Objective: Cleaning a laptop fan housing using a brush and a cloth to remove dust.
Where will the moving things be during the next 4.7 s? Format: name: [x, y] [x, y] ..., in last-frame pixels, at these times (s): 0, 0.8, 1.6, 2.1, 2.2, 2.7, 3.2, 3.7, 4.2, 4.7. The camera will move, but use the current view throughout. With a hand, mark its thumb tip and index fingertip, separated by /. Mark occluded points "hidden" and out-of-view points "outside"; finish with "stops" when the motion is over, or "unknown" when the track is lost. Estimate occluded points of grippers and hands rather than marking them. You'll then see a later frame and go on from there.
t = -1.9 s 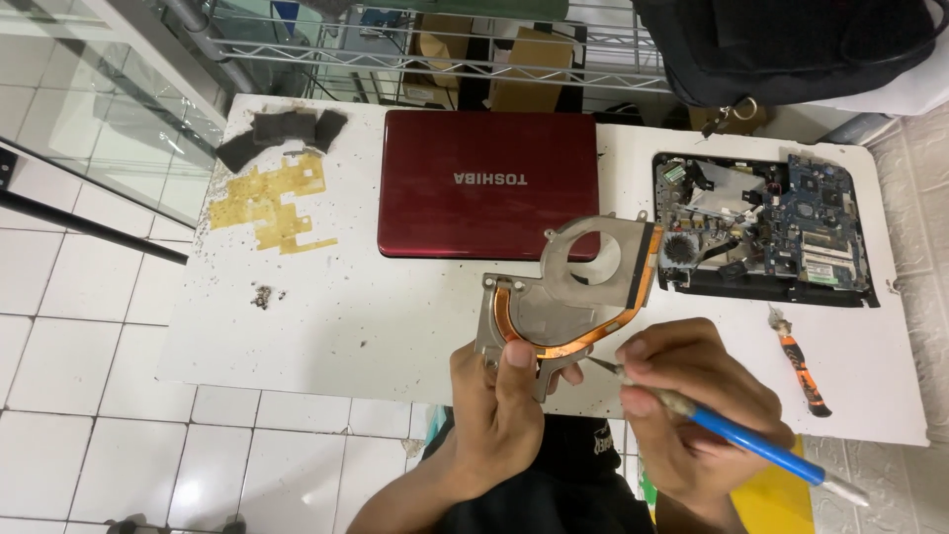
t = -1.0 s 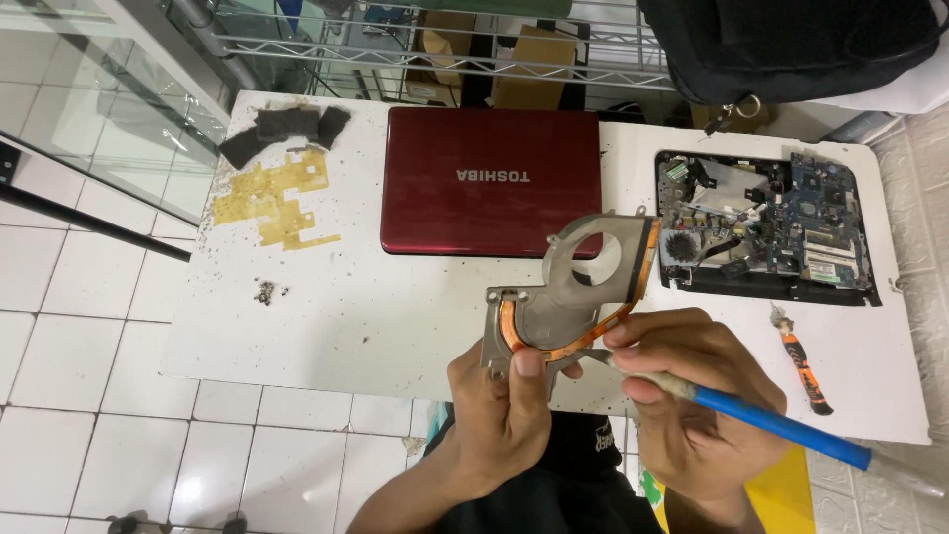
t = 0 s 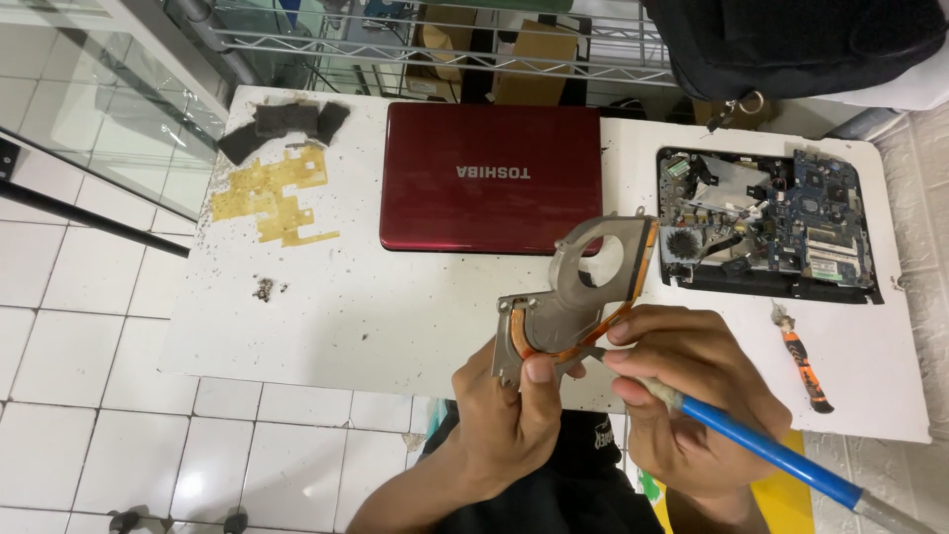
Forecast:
metal fan housing with copper heat pipe: [569, 301] [566, 290] [568, 292] [550, 283] [547, 281] [556, 280] [545, 273] [527, 267] [535, 275] [542, 278]
blue-handled craft knife: [753, 441] [758, 381] [789, 372] [674, 290] [641, 315] [633, 312] [622, 302] [602, 284] stops
black cleaning cloth: hidden hidden hidden [581, 314] [581, 314] [581, 314] [580, 304] [654, 266] [593, 333] [657, 351]
left hand: [538, 365]/[573, 361] [526, 339]/[559, 371] [527, 334]/[532, 389] [510, 325]/[530, 364] [508, 324]/[540, 352] [514, 320]/[550, 350] [508, 315]/[540, 349] [495, 304]/[521, 345] [508, 322]/[535, 353] [514, 319]/[530, 359]
right hand: [619, 374]/[615, 358] [630, 345]/[624, 330] [676, 345]/[670, 326] [647, 327]/[646, 343] [622, 342]/[644, 371] [622, 326]/[643, 354] [565, 333]/[572, 298] [652, 297]/[673, 280] [609, 341]/[602, 331] [680, 346]/[670, 329]

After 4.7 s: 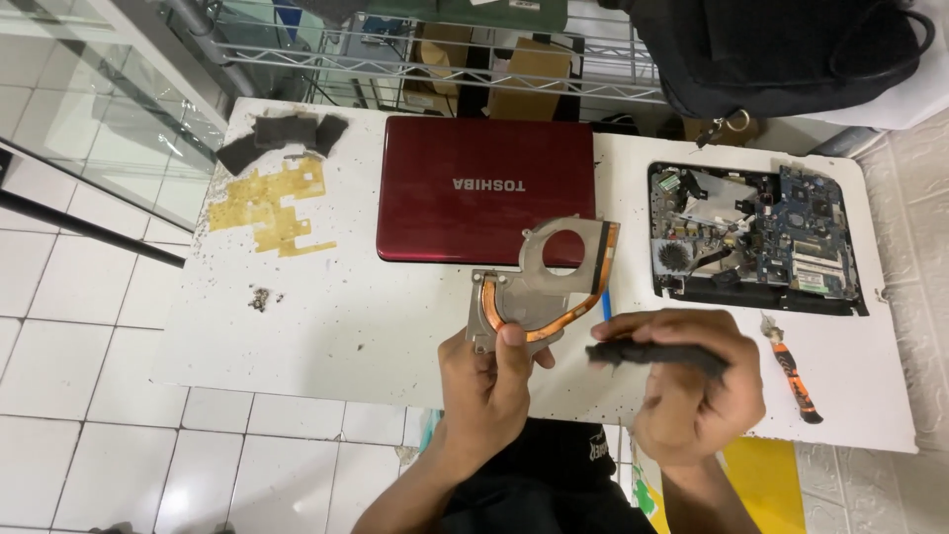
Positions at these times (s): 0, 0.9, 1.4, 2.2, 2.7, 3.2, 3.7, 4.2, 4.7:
metal fan housing with copper heat pipe: [540, 286] [533, 268] [539, 272] [551, 274] [555, 272] [548, 256] [575, 319] [642, 271] [655, 267]
black cleaning cloth: [652, 355] [605, 320] [568, 349] [572, 319] [550, 322] [694, 300] [655, 316] [683, 311] [673, 314]
left hand: [512, 326]/[526, 366] [513, 313]/[539, 329] [505, 316]/[544, 339] [520, 326]/[562, 339] [515, 323]/[555, 338] [479, 283]/[549, 323] [513, 281]/[544, 356] [424, 262]/[544, 296] [469, 304]/[575, 307]
right hand: [674, 353]/[663, 337] [568, 356]/[571, 311] [568, 352]/[570, 334] [589, 329]/[583, 320] [595, 322]/[563, 320] [720, 321]/[712, 286] [645, 344]/[615, 323] [666, 313]/[663, 325] [672, 309]/[670, 317]

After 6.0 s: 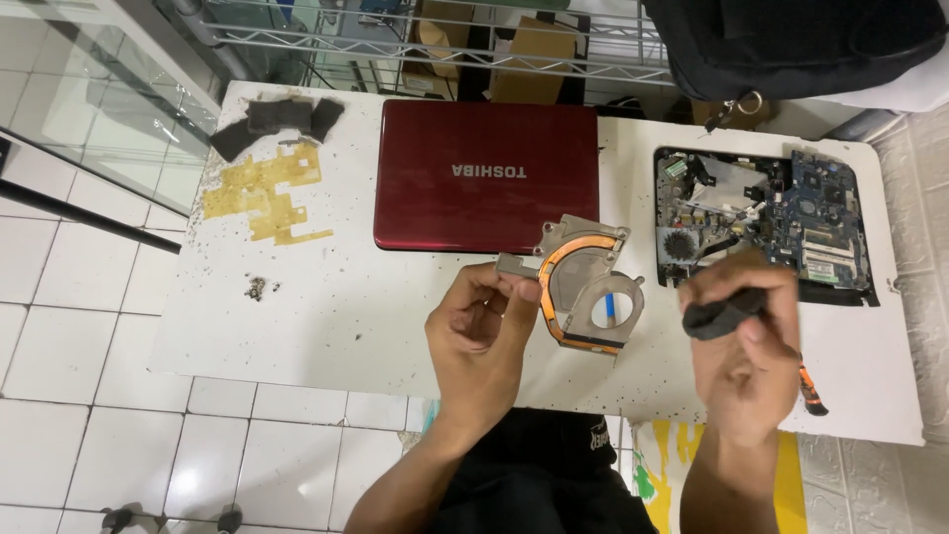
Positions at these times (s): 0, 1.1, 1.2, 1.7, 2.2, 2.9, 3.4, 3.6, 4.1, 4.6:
metal fan housing with copper heat pipe: [581, 286] [594, 278] [590, 328] [577, 277] [539, 263] [515, 243] [517, 239] [522, 247] [547, 247] [574, 333]
black cleaning cloth: [722, 313] [570, 293] [575, 267] [691, 276] [640, 291] [622, 288] [605, 287] [593, 309] [550, 312] [561, 298]
left hand: [532, 285]/[524, 294] [555, 315]/[553, 306] [556, 316]/[555, 307] [525, 278]/[529, 295] [491, 292]/[497, 288] [465, 279]/[473, 280] [471, 266]/[481, 275] [473, 267]/[483, 275] [494, 257]/[509, 271] [539, 374]/[540, 386]
right hand: [744, 322]/[716, 295] [575, 318]/[577, 312] [574, 302]/[570, 298] [689, 267]/[695, 286] [648, 290]/[627, 303] [623, 289]/[601, 305] [628, 300]/[604, 310] [629, 305]/[612, 316] [542, 322]/[541, 304] [658, 324]/[608, 329]

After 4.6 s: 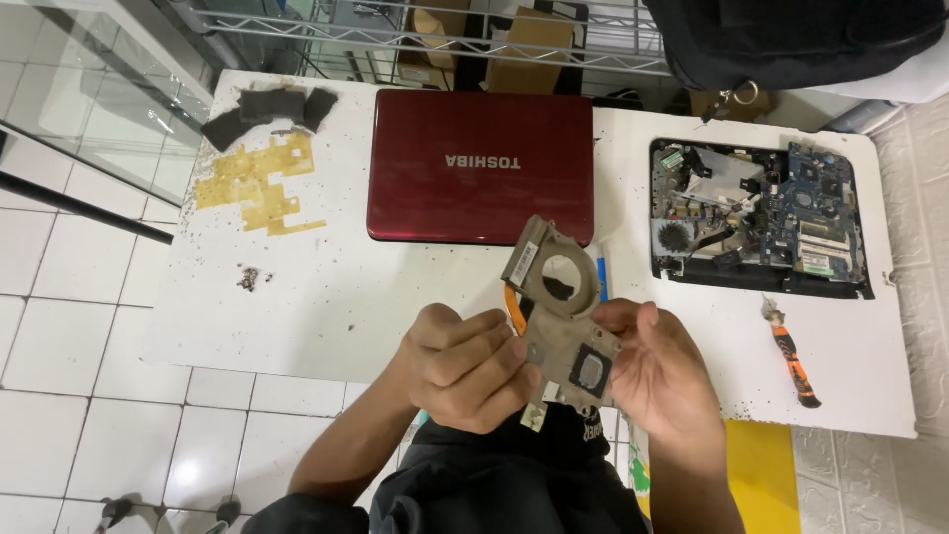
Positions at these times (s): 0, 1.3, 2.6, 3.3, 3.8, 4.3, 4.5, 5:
metal fan housing with copper heat pipe: [560, 319] [519, 297] [475, 282] [462, 318] [469, 315] [475, 313] stops
blue-handled craft knife: [602, 286] [602, 286] [686, 277] [652, 297] [650, 288] [628, 286] [639, 303] [630, 327]
left hand: [524, 360]/[524, 371] [537, 397]/[507, 220] [427, 321]/[503, 258] [424, 391]/[482, 252] [426, 376]/[496, 257] [435, 370]/[499, 277] [440, 372]/[502, 264] [442, 374]/[503, 280]
right hand: [646, 311]/[596, 316] [594, 313]/[558, 320] [673, 318]/[649, 325] [591, 311]/[590, 289] [593, 304]/[591, 287] [596, 301]/[585, 287] [598, 306]/[595, 289] [576, 316]/[587, 296]

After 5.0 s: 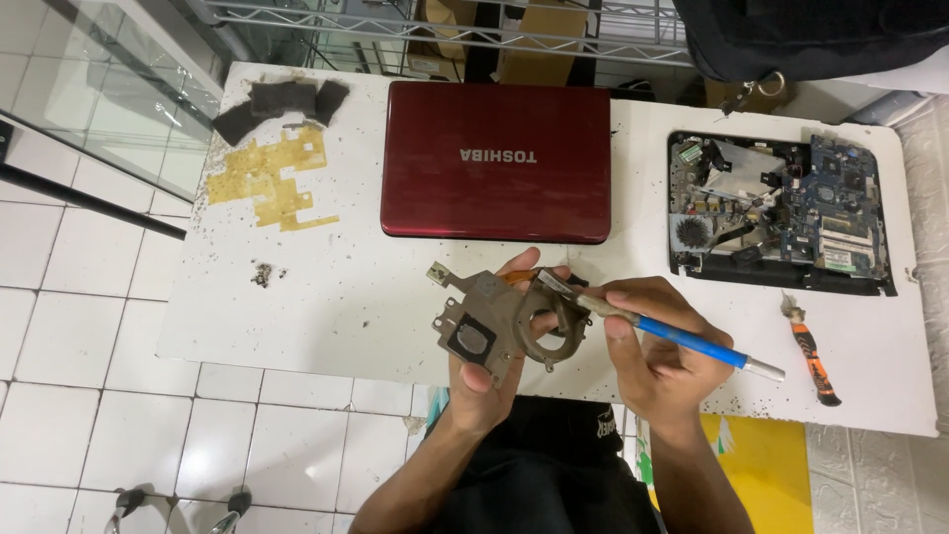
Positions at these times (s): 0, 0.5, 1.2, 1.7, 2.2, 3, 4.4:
metal fan housing with copper heat pipe: [507, 319] [509, 324] [507, 311] [518, 348] [427, 295] [414, 304] [404, 297]
blue-handled craft knife: [675, 335] [659, 341] [698, 325] [677, 308] [654, 299] [628, 291] [622, 298]
small gray strip of matted dust: hidden hidden hidden hidden [499, 311] [499, 311] [629, 287]
left hand: [472, 380]/[529, 281] [466, 391]/[536, 287] [453, 368]/[533, 279] [526, 402]/[535, 300] [443, 382]/[435, 236] [393, 389]/[423, 243] [366, 374]/[411, 239]
right hand: [603, 318]/[616, 298] [594, 314]/[600, 301] [634, 315]/[632, 303] [652, 303]/[632, 294] [641, 312]/[653, 351] [625, 305]/[639, 320] [635, 292]/[637, 283]

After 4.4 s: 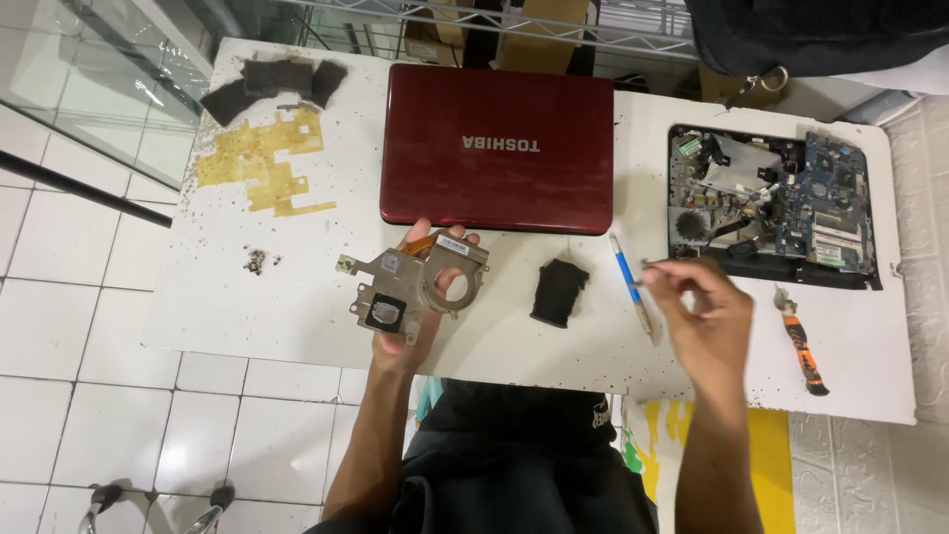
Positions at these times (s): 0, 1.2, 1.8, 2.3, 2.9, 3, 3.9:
metal fan housing with copper heat pipe: [417, 282] [496, 298] [521, 298] [517, 290] [535, 294] [536, 295] [525, 301]
black cleaning cloth: [559, 292] [607, 292] [587, 273] [608, 255] [593, 281] [592, 283] [571, 283]
small gray strip of matted dust: [644, 274] [709, 336] stops
left hand: [380, 359]/[422, 222] [490, 371]/[508, 245] [548, 363]/[525, 243] [543, 346]/[522, 241] [554, 340]/[545, 250] [558, 342]/[549, 253] [565, 358]/[528, 248]
right hand: [645, 280]/[648, 271] [571, 284]/[575, 276] [558, 265]/[560, 261] [589, 266]/[582, 238] [580, 293]/[591, 249] [574, 295]/[576, 273] [557, 283]/[559, 268]

